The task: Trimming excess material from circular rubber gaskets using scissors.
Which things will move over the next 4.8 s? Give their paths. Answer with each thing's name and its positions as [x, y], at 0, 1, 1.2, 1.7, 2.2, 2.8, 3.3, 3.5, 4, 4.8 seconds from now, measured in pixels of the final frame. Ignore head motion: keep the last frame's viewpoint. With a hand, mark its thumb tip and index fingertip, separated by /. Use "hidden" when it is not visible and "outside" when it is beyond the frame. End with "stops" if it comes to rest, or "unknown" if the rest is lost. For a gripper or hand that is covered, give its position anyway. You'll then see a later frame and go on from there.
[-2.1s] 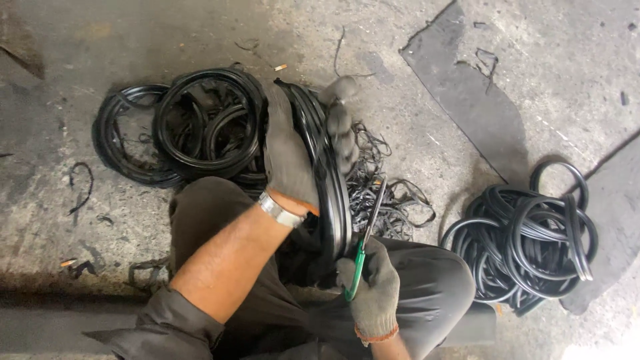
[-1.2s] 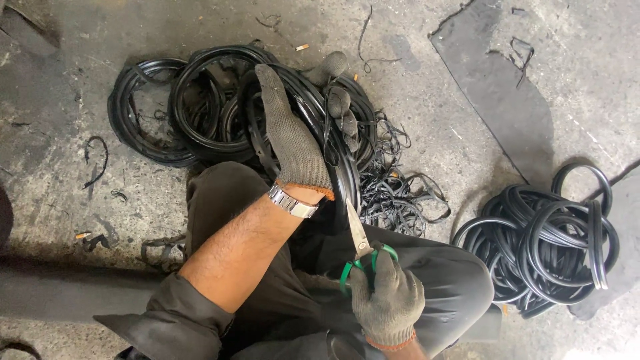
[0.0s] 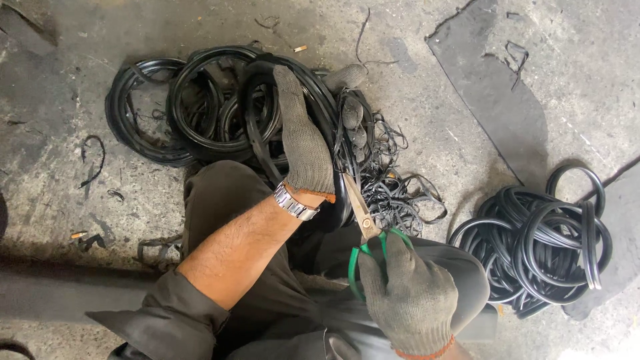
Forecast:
green-handled scissors: [368, 228] [460, 164] [421, 185] [374, 226] [362, 244] [362, 234] [364, 238] [364, 234] [366, 236] [367, 230]
black rubber ring gasket: [305, 142] [324, 141] [321, 142] [328, 157] [314, 151] [312, 148] [292, 146] [287, 146] [294, 148] [295, 145]
left hand: [294, 85]/[338, 72] [319, 97]/[391, 110] [337, 145]/[346, 133] [279, 79]/[373, 83] [295, 106]/[340, 113] [276, 92]/[330, 88] [248, 202]/[285, 198] [234, 205]/[272, 200] [220, 192]/[259, 184] [264, 76]/[336, 65]
right hand: [362, 262]/[376, 243] [453, 182]/[432, 178] [398, 207]/[402, 197] [352, 248]/[374, 225] [356, 264]/[383, 244] [356, 258]/[381, 235] [368, 256]/[364, 238] [368, 255]/[373, 232] [369, 257]/[377, 235] [364, 256]/[382, 238]

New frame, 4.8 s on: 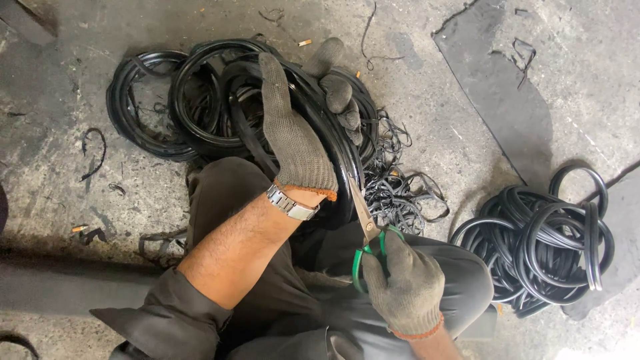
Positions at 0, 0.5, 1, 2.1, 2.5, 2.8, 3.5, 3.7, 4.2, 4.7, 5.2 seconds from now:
green-handled scissors: [369, 229] [395, 195] [455, 203] [441, 194] [456, 206] [430, 212] [442, 217] [429, 216] [433, 210] [449, 204] [440, 209]
black rubber ring gasket: [298, 142] [319, 150] [352, 192] [328, 182] [332, 182] [336, 184] [329, 179] [328, 181] [325, 181] [332, 183] [332, 177]
left hand: [267, 69]/[342, 58] [312, 87]/[378, 88] [411, 173]/[432, 128] [416, 166]/[405, 154] [419, 173]/[408, 162] [431, 192]/[421, 172] [422, 189]/[415, 169] [424, 191]/[416, 174] [420, 176]/[408, 171] [427, 180]/[413, 179] [414, 169]/[410, 156]
right hand: [365, 255]/[385, 237] [380, 225]/[392, 206] [440, 237]/[431, 217] [409, 217]/[417, 200] [419, 236]/[424, 208] [401, 215]/[420, 214] [412, 216]/[421, 217] [408, 217]/[419, 219] [407, 213]/[413, 213] [424, 199]/[423, 211] [424, 226]/[414, 213]

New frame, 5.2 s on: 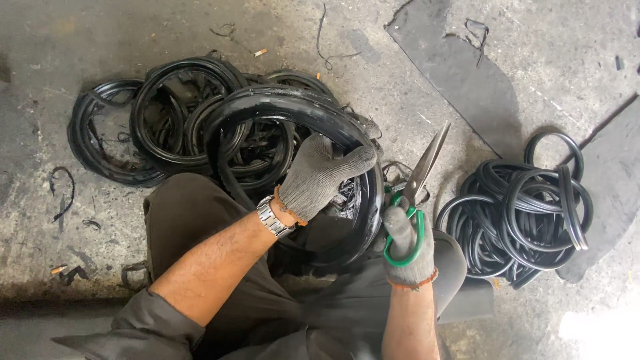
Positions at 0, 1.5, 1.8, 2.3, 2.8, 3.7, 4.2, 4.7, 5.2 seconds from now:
green-handled scissors: [411, 194] [348, 236] [347, 230] [349, 217] [390, 196] [345, 249] [343, 243] [346, 230] [347, 235]
black rubber ring gasket: [295, 176] [304, 145] [301, 145] [300, 141] [319, 146] [288, 153] [290, 153] [284, 153] [276, 148]
left hand: [371, 157]/[369, 145] [277, 104]/[328, 107] [265, 91]/[320, 99] [276, 101]/[344, 119] [305, 121]/[368, 142] [221, 89]/[294, 84] [240, 91]/[294, 92] [256, 92]/[304, 98] [236, 95]/[302, 99]
right hand: [396, 212]/[388, 201] [344, 259]/[367, 239] [343, 253]/[369, 234] [343, 243]/[372, 225] [375, 223]/[386, 207] [344, 270]/[364, 249] [337, 260]/[361, 239] [342, 256]/[368, 232] [344, 263]/[368, 238]

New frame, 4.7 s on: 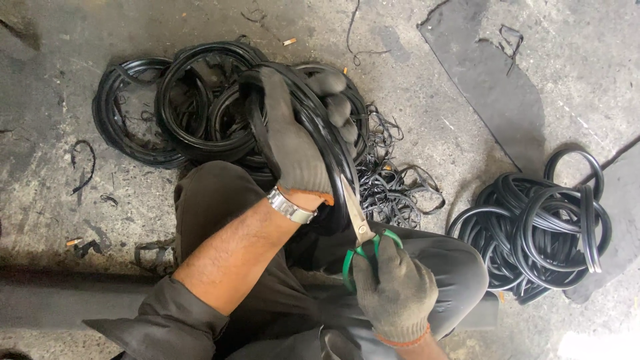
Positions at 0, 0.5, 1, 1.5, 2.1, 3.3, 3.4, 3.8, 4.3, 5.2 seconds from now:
green-handled scissors: [362, 231] [363, 236] [372, 210] [368, 232] [385, 199] [366, 248] [375, 257] [366, 240] [366, 233] [374, 202]
black rubber ring gasket: [308, 147] [302, 142] [309, 145] [309, 141] [324, 145] [307, 145] [307, 147] [307, 141] [306, 142] [316, 146]
left hand: [285, 80]/[336, 91] [267, 83]/[335, 92] [306, 96]/[366, 117] [303, 89]/[363, 108] [346, 127]/[386, 145] [281, 88]/[339, 74] [279, 79]/[344, 77] [270, 81]/[340, 86] [267, 73]/[347, 75] [320, 91]/[378, 123]
right hand: [356, 257]/[384, 235] [357, 263]/[384, 240] [367, 240]/[391, 222] [363, 259]/[389, 240] [380, 224]/[405, 214] [370, 269]/[365, 259] [374, 273]/[378, 255] [361, 265]/[383, 239] [358, 259]/[386, 234] [370, 232]/[394, 218]

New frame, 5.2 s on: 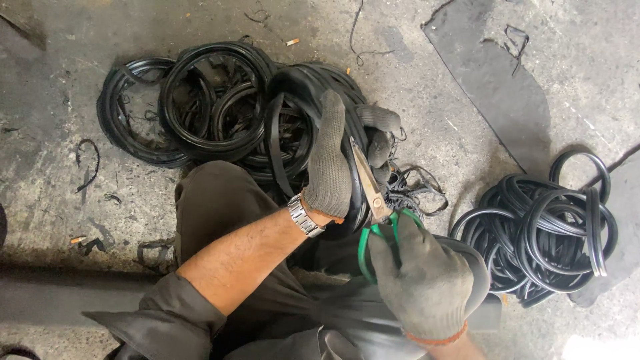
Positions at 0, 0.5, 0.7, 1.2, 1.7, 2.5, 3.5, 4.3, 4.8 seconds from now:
green-handled scissors: [377, 205] [374, 240] [373, 235] [375, 228] [370, 233] [368, 234] [374, 239] [373, 231] [379, 234]
left hand: [324, 93]/[382, 126] [310, 84]/[376, 106] [311, 97]/[369, 111] [307, 90]/[374, 111] [311, 101]/[352, 110] [306, 103]/[336, 106] [316, 88]/[376, 111] [314, 95]/[371, 109] [321, 95]/[363, 114]
right hand: [373, 235]/[397, 221] [366, 267]/[396, 243] [365, 261]/[397, 241] [369, 256]/[393, 236] [364, 258]/[396, 239] [362, 255]/[392, 236] [368, 266]/[394, 242] [368, 255]/[396, 240] [373, 259]/[400, 238]

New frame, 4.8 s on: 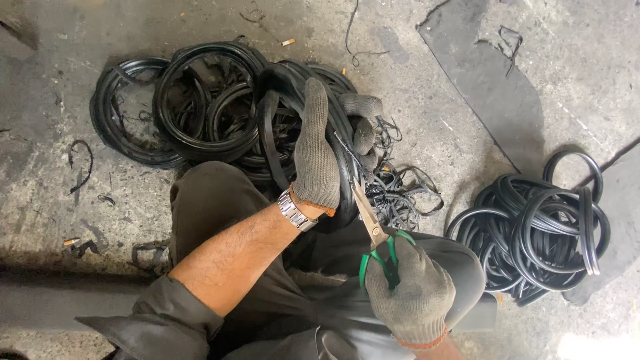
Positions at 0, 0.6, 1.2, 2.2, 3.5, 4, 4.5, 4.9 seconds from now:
green-handled scissors: [376, 233] [372, 227] [383, 214] [385, 211] [371, 238] stops
left hand: [317, 95]/[358, 113] [319, 98]/[366, 115] [340, 116]/[383, 139] [346, 125]/[396, 148] [284, 84]/[360, 99] [276, 83]/[356, 87] unknown
right hand: [371, 258]/[398, 237] [365, 250]/[394, 231] [377, 241]/[398, 228] [378, 238]/[410, 225] [363, 262]/[384, 241] [364, 259]/[391, 237] [370, 263]/[396, 240] [361, 260]/[389, 238]

